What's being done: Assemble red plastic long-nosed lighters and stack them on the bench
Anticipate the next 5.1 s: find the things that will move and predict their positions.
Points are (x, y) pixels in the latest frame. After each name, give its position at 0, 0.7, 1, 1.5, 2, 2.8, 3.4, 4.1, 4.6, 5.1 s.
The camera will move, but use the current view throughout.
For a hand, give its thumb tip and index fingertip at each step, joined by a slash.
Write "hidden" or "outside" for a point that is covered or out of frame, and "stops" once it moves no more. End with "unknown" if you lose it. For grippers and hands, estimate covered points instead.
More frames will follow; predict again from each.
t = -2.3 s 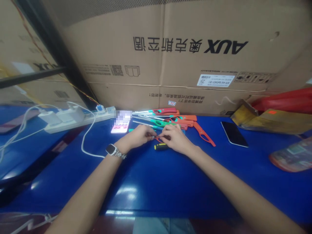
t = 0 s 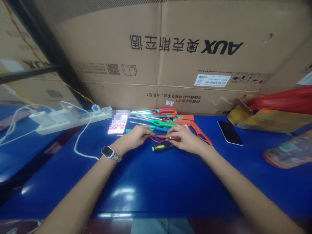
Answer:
green lighter trigger: hidden hidden hidden (151, 128) (151, 129) (159, 137) (158, 137) (158, 138) (160, 140) (161, 139)
left hand: (151, 135)/(157, 137) (148, 135)/(154, 136) (146, 135)/(153, 133) (147, 130)/(149, 130) (146, 128)/(148, 130) (154, 134)/(158, 136) (152, 134)/(156, 137) (152, 134)/(157, 138) (155, 136)/(160, 137) (156, 136)/(161, 138)
right hand: (169, 140)/(164, 139) (169, 140)/(164, 141) (170, 140)/(165, 141) (165, 132)/(164, 133) (167, 137)/(165, 137) (167, 138)/(164, 137) stops

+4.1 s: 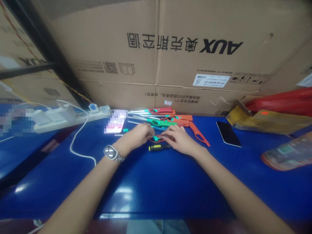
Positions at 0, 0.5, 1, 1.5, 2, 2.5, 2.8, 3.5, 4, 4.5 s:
left hand: (150, 135)/(154, 138) (152, 136)/(157, 138) (153, 137)/(158, 138) (151, 138)/(157, 133) (152, 143)/(155, 140) (150, 136)/(152, 140) stops
right hand: (164, 138)/(160, 137) (164, 138)/(160, 137) (164, 138)/(160, 137) (164, 138)/(161, 137) (155, 139)/(155, 139) (158, 140)/(158, 140) stops

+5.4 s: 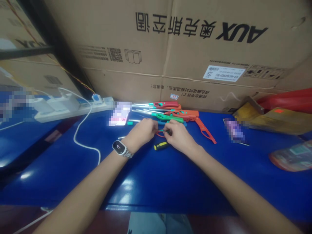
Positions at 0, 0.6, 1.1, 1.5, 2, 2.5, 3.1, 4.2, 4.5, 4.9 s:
left hand: (153, 130)/(156, 133) (154, 129)/(157, 132) (155, 129)/(156, 133) (155, 129)/(157, 132) (154, 129)/(156, 133) (154, 130)/(156, 133) (155, 129)/(157, 133) (161, 128)/(161, 129) stops

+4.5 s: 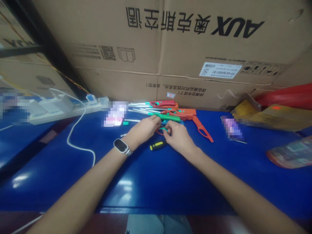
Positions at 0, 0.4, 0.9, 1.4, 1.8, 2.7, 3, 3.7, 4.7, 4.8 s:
red long-nosed lighter: (159, 131) (159, 131) (159, 131) (160, 131) (160, 131) (160, 131) (159, 132) (159, 131) (168, 130) (168, 130)
left hand: (159, 125)/(159, 127) (158, 125)/(158, 128) (156, 125)/(158, 128) (155, 125)/(158, 128) (156, 126)/(157, 128) (156, 127)/(159, 129) (153, 129)/(158, 131) (151, 130)/(155, 133) (155, 137)/(168, 133) (155, 137)/(167, 133)
right hand: (165, 131)/(166, 131) (165, 130)/(163, 130) (165, 130)/(162, 130) (165, 130)/(163, 129) (166, 131)/(164, 133) (167, 131)/(162, 129) (164, 131)/(160, 129) (164, 131)/(161, 131) (176, 132)/(171, 129) (176, 132)/(170, 130)

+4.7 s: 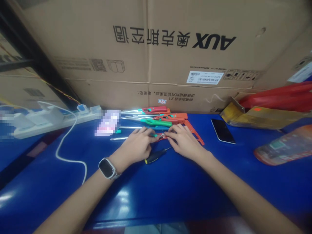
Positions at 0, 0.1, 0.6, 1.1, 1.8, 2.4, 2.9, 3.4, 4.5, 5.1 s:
red long-nosed lighter: (160, 136) (160, 136) (160, 137) (162, 138) (164, 137) (157, 138) (157, 138) (157, 138) (152, 138) (154, 138)
red lighter shell half: (194, 132) (194, 132) (194, 132) (194, 132) (190, 129) (191, 134) (184, 127) (161, 126) (158, 136) (160, 137)
left hand: (148, 144)/(160, 139) (148, 144)/(160, 139) (150, 143)/(157, 140) (156, 143)/(166, 138) (155, 135)/(162, 134) (192, 148)/(191, 141) (187, 133)/(185, 133) (150, 123)/(151, 126) (143, 134)/(147, 132) (150, 135)/(150, 136)
right hand: (168, 138)/(163, 135) (167, 138)/(163, 135) (168, 148)/(163, 136) (167, 148)/(164, 134) (189, 134)/(186, 129) (192, 140)/(194, 130) (194, 134)/(193, 127) (160, 132)/(157, 122) (159, 141)/(157, 133) (161, 142)/(158, 135)

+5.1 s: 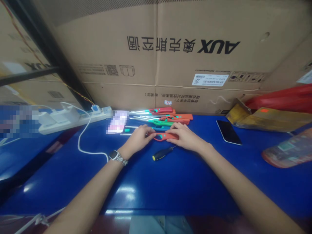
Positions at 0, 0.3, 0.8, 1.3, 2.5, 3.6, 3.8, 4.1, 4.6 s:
red long-nosed lighter: (161, 136) (160, 137) (161, 138) (159, 139) (168, 123) (111, 127) (116, 133) (128, 136) (149, 132)
red lighter shell half: (166, 136) (166, 136) (166, 137) (164, 138) (171, 125) hidden hidden hidden hidden
green lighter trigger: (161, 137) (161, 137) (161, 138) (159, 142) (167, 124) hidden hidden hidden hidden
small green nozzle collar: (127, 130) (127, 130) (127, 130) (127, 130) hidden (125, 132) (130, 129) (162, 123) (182, 119)
left hand: (157, 134)/(157, 135) (161, 142)/(158, 135) (161, 142)/(158, 136) (160, 141)/(159, 139) (165, 103)/(170, 112) (116, 126)/(115, 132) (120, 130)/(120, 134) (133, 134)/(131, 138) (155, 131)/(150, 135)
right hand: (167, 140)/(164, 134) (168, 140)/(164, 135) (168, 141)/(165, 136) (171, 142)/(172, 140) (171, 127)/(167, 137) (124, 133)/(127, 130) (130, 128)/(132, 128) (163, 120)/(162, 123) (183, 115)/(181, 120)

